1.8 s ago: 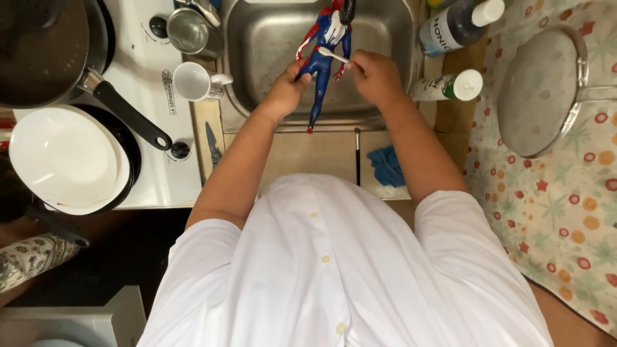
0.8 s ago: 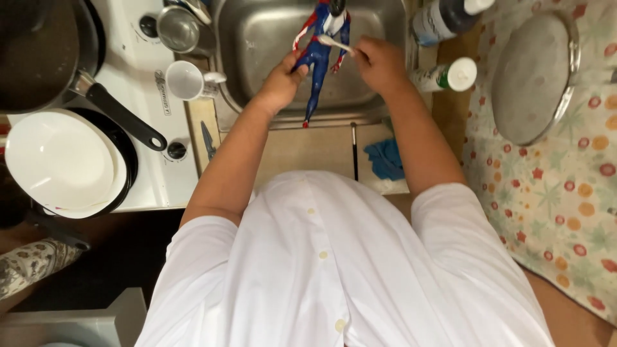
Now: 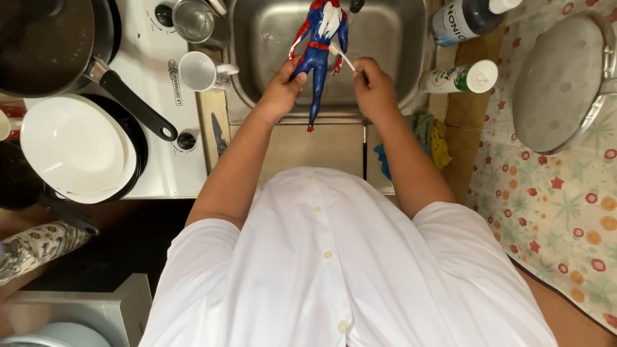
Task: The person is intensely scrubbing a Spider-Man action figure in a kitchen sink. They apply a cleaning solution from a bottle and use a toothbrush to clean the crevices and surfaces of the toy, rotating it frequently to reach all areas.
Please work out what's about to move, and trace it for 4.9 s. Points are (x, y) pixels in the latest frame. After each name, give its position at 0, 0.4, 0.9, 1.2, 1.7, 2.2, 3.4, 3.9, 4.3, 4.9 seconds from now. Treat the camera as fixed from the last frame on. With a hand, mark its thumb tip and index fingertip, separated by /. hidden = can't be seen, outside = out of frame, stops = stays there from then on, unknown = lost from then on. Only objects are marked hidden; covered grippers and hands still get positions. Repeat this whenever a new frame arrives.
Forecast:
Spider-Man action figure: (319, 47) (324, 50) (326, 57) (327, 53) (329, 50) (323, 63) (324, 58) (318, 56) (297, 62) (302, 49)
white toothbrush: (348, 62) (346, 80) (342, 56) (347, 47) (344, 45) (356, 37) (342, 51) (332, 85) (362, 70) (345, 71)
left hand: (304, 74)/(308, 58) (311, 76)/(313, 63) (312, 79)/(312, 71) (312, 71)/(311, 63) (314, 71)/(315, 62) (303, 87)/(305, 80) (308, 82)/(309, 76) (304, 83)/(306, 76) (288, 94)/(290, 79) (293, 82)/(288, 59)
right hand: (357, 74)/(354, 67) (350, 93)/(349, 90) (352, 66)/(349, 62) (357, 58)/(353, 53) (354, 57)/(351, 54) (364, 48)/(360, 47) (362, 66)/(350, 53) (343, 92)/(337, 88) (365, 81)/(359, 81) (355, 79)/(351, 76)

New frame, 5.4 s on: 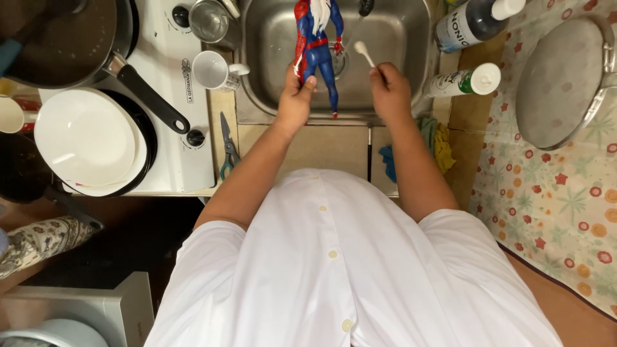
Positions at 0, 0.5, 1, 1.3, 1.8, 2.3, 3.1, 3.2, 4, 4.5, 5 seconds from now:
Spider-Man action figure: (315, 44) (330, 34) (325, 39) (329, 36) (325, 33) (334, 28) (333, 29) (333, 29) (335, 29) (329, 25) (327, 31)
white toothbrush: (370, 62) (396, 55) (384, 115) (379, 81) (363, 33) (368, 35) (368, 38) (371, 33) (370, 33) (370, 40) (381, 44)
left hand: (312, 77)/(306, 60) (335, 67)/(330, 53) (331, 71)/(324, 55) (329, 70)/(322, 54) (320, 65)/(316, 51) (330, 60)/(325, 48) (329, 62)/(325, 49) (328, 62)/(323, 48) (329, 62)/(325, 51) (327, 59)/(322, 51) (321, 62)/(326, 57)
right hand: (373, 70)/(374, 78) (390, 67)/(384, 66) (385, 122)/(383, 118) (385, 93)/(384, 79) (383, 47)/(369, 32) (386, 47)/(372, 30) (389, 47)/(374, 37) (394, 45)/(380, 32) (391, 47)/(377, 29) (392, 49)/(378, 41) (387, 50)/(383, 43)

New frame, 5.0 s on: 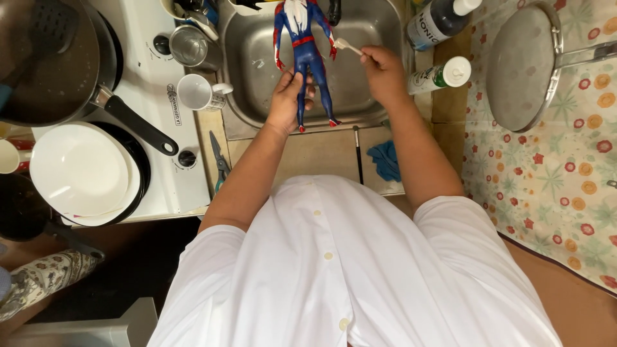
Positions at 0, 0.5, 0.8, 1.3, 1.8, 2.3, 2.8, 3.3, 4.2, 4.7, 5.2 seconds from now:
Spider-Man action figure: (304, 44) (307, 53) (297, 69) (299, 85) (308, 74) (327, 62) (340, 50) (346, 55) (352, 55) (338, 62) (333, 62)
white toothbrush: (357, 51) (351, 71) (357, 72) (344, 55) (354, 35) (380, 26) (397, 27) (391, 46) (376, 47) (369, 46) (349, 59)
left hand: (300, 73)/(305, 68) (303, 82)/(312, 94) (288, 96)/(309, 93) (289, 109)/(309, 117) (288, 107)/(300, 105) (276, 88)/(279, 86) (330, 41)/(330, 46) (339, 34)/(333, 38) (350, 33)/(348, 42) (334, 62)/(337, 38) (331, 62)/(329, 40)
right hand: (363, 56)/(359, 50) (352, 76)/(346, 71) (356, 78)/(352, 73) (329, 59)/(331, 64) (335, 39)/(337, 43) (358, 28)/(361, 34) (374, 26)/(381, 26) (373, 42)/(382, 36) (356, 51)/(362, 45) (349, 51)/(352, 36) (352, 67)/(350, 76)

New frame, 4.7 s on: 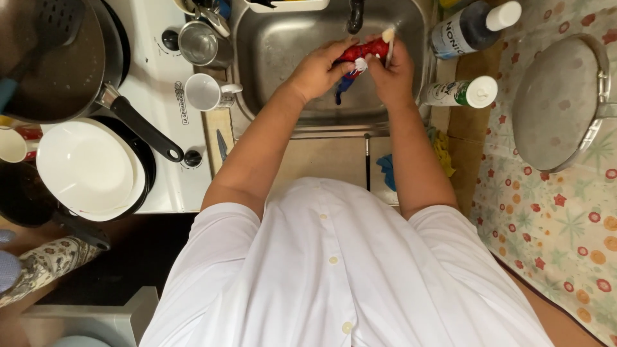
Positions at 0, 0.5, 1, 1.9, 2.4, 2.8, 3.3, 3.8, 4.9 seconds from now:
white toothbrush: (389, 51) (367, 63) (361, 63) (356, 56) (351, 56) (351, 58) (359, 52) (385, 53) (376, 36)
left hand: (351, 65)/(356, 38) (347, 63)/(346, 39) (346, 62)/(345, 41) (344, 54)/(347, 38) (345, 51)/(348, 34) (342, 52)/(347, 39) (343, 55)/(344, 34) (340, 55)/(343, 37) (347, 42)/(355, 39)
right hand: (368, 54)/(372, 39) (369, 72)/(367, 80) (365, 69)/(366, 80) (362, 66)/(358, 69) (354, 66)/(358, 72) (353, 69)/(357, 77) (362, 61)/(364, 71) (379, 60)/(379, 71) (356, 38)/(360, 30)

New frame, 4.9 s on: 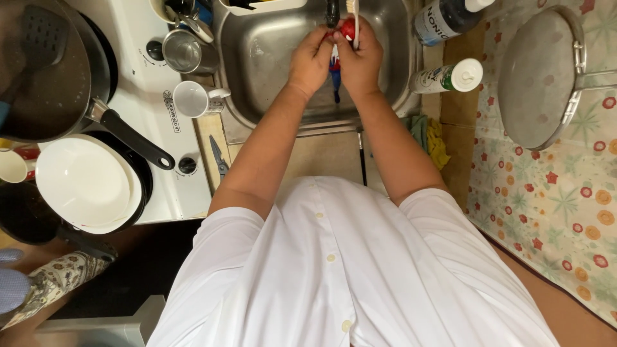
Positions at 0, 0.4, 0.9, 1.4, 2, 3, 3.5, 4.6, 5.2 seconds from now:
Spider-Man action figure: (335, 56) (335, 55) (335, 54) (340, 49) (336, 48) (324, 62) (304, 59) (318, 58) (319, 59)
white toothbrush: (357, 28) (359, 27) (359, 29) (377, 18) (375, 18) (360, 32) (332, 43) (343, 56) (343, 58)
left hand: (329, 37)/(338, 34) (329, 35)/(334, 38) (328, 36)/(338, 34) (332, 38)/(340, 33) (343, 61)/(339, 39) (331, 50)/(328, 32) (291, 47)/(296, 36) (315, 55)/(313, 39) (320, 58)/(314, 34)
right hand: (338, 32)/(340, 24) (340, 31)/(342, 23) (340, 33)/(344, 22) (353, 23)/(363, 11) (349, 25)/(358, 13) (331, 42)/(338, 34) (325, 32)/(322, 42) (327, 52)/(329, 45) (331, 56)/(332, 44)

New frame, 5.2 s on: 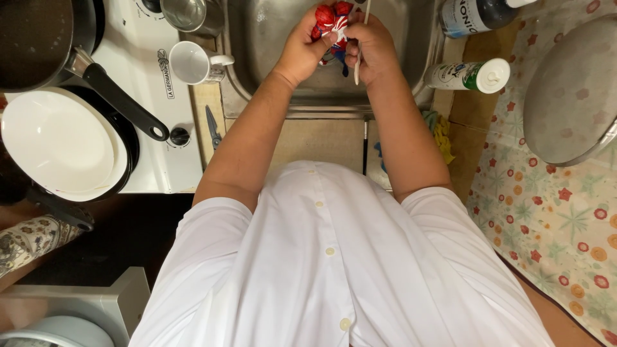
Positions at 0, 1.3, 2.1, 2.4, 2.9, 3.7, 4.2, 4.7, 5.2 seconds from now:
Spider-Man action figure: (335, 36) (343, 34) (343, 31) (337, 31) (333, 34) (338, 32) (343, 28) stops
white toothbrush: (362, 39) (369, 32) (368, 31) (375, 35) (350, 32) (357, 38) (394, 30) (377, 18) (372, 18)
left hand: (336, 34)/(334, 6) (345, 29)/(340, 1) (344, 27)/outside (341, 36)/(329, 1) (341, 39)/outside (344, 44)/(328, 6) (345, 38)/outside (352, 38)/outside (352, 38)/outside
right hand: (348, 34)/(352, 21) (351, 22)/(356, 18) (349, 21)/(352, 19) (383, 8)/(364, 13) (351, 35)/(350, 50) (360, 43)/(363, 53) (388, 38)/(381, 41) (364, 22)/(360, 20) (362, 22)/(356, 23)

